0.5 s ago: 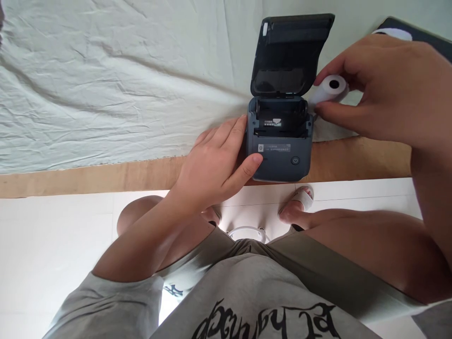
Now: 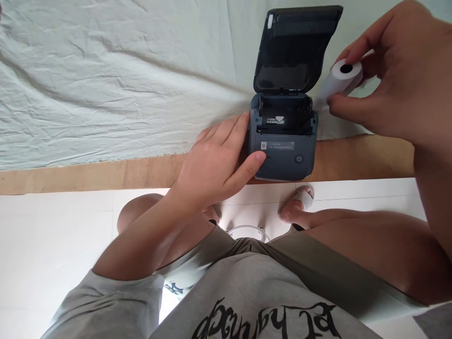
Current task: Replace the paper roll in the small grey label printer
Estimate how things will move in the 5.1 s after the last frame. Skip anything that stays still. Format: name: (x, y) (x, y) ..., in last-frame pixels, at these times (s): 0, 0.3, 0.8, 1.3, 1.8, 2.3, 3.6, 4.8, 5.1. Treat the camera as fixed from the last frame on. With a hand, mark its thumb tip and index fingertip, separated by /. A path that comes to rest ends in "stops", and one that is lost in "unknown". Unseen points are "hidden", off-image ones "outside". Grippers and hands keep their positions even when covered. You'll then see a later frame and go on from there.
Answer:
thick white paper roll with narrow core: (339, 81) (322, 85) (289, 92) (280, 116) (280, 128) (282, 133) hidden hidden hidden
left hand: (268, 150)/(251, 116) (265, 151)/(252, 116) (265, 151)/(253, 114) (266, 150)/(251, 115) (261, 142)/(262, 119) (267, 154)/(256, 117) (267, 161)/(252, 118) (273, 181)/(255, 115) (271, 184)/(247, 119)

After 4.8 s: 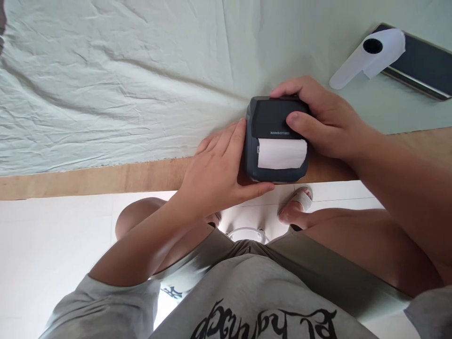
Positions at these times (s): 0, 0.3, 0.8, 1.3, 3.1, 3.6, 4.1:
left hand: (271, 183)/(252, 120) (269, 186)/(244, 123) (269, 179)/(250, 124) (275, 174)/(251, 125) (256, 161)/(251, 125) (262, 162)/(250, 124) (262, 162)/(247, 123)
right hand: (286, 119)/(262, 103) (298, 93)/(276, 99) (304, 106)/(278, 85) (293, 136)/(281, 88) unknown

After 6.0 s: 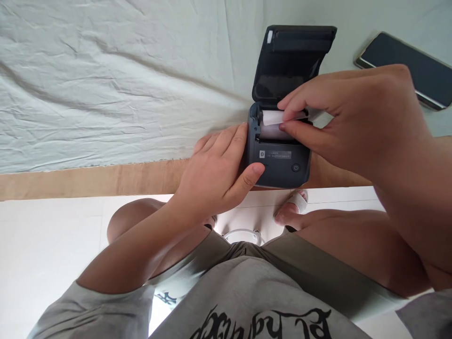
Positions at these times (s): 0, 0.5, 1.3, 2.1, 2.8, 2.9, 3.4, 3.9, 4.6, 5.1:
thin white paper roll with wide core: (280, 123) (278, 137) stops
left hand: (267, 162)/(254, 126) (268, 151)/(252, 129) (264, 166)/(248, 131) (267, 166)/(257, 123) (272, 186)/(264, 127) (271, 185)/(264, 124) (270, 192)/(252, 126) (274, 188)/(255, 132) (241, 145)/(228, 144) (241, 149)/(220, 155)
right hand: (290, 115)/(288, 127) (278, 157)/(286, 165) (311, 94)/(311, 48) (286, 127)/(336, 152) (280, 130)/(328, 148) (285, 129)/(330, 150) (305, 146)/(315, 148) (292, 157)/(303, 147) (302, 128)/(324, 122) (341, 76)/(315, 65)

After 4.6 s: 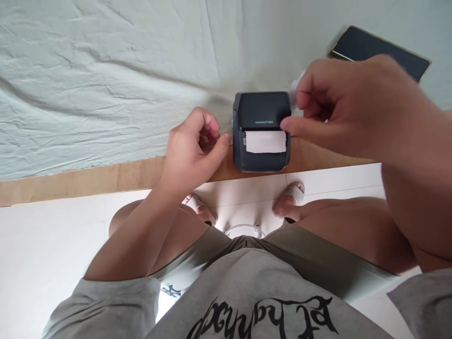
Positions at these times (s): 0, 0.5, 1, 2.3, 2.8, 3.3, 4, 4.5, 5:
thick white paper roll with narrow core: (297, 90) (297, 90) (297, 90) (297, 90) (297, 90) (297, 90) (297, 91) (280, 91) (257, 91)
thin white paper roll with wide core: (262, 125) (262, 125) (262, 125) hidden (347, 66) (353, 64) stops
left hand: (227, 136)/(215, 136) (228, 140)/(208, 146) (230, 132)/(199, 158) (233, 129)/(207, 163) (234, 140)/(208, 162) (237, 144)/(210, 165) (234, 146)/(211, 166) stops
right hand: (282, 117)/(300, 109) (306, 67)/(287, 59) (284, 59)/(295, 80) unknown

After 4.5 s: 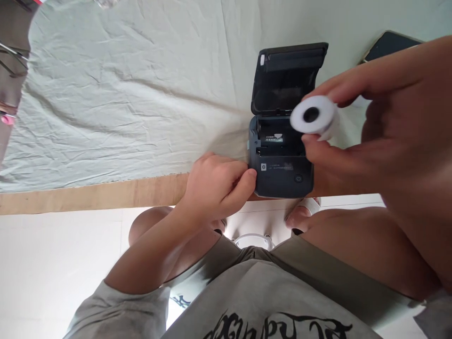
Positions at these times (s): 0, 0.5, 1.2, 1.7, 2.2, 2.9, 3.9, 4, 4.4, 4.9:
thick white paper roll with narrow core: (309, 116) (288, 120) (285, 149) (283, 154) hidden hidden hidden hidden hidden hidden
left hand: (250, 170)/(227, 189) (252, 171)/(229, 191) (258, 158)/(233, 176) (278, 169)/(263, 122) (275, 170)/(262, 118) (278, 168)/(279, 143) (277, 168)/(265, 130) (281, 178)/(270, 132) (282, 168)/(283, 134) (277, 168)/(279, 131)

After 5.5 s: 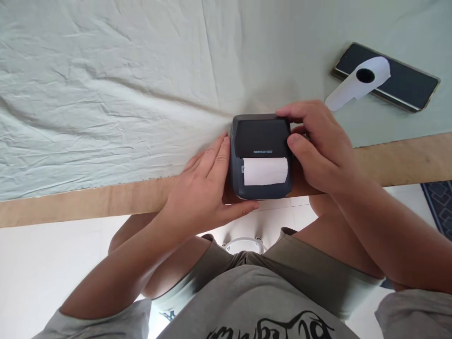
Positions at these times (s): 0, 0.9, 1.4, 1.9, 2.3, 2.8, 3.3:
left hand: (256, 204)/(236, 133) (257, 202)/(238, 138) (258, 203)/(239, 138) (254, 200)/(241, 137) (248, 186)/(235, 141) (246, 183)/(231, 141) (249, 190)/(232, 143)
right hand: (286, 137)/(268, 118) (284, 141)/(271, 119) (285, 141)/(271, 120) (274, 159)/(279, 115) (283, 127)/(290, 111) (270, 141)/(265, 143) unknown

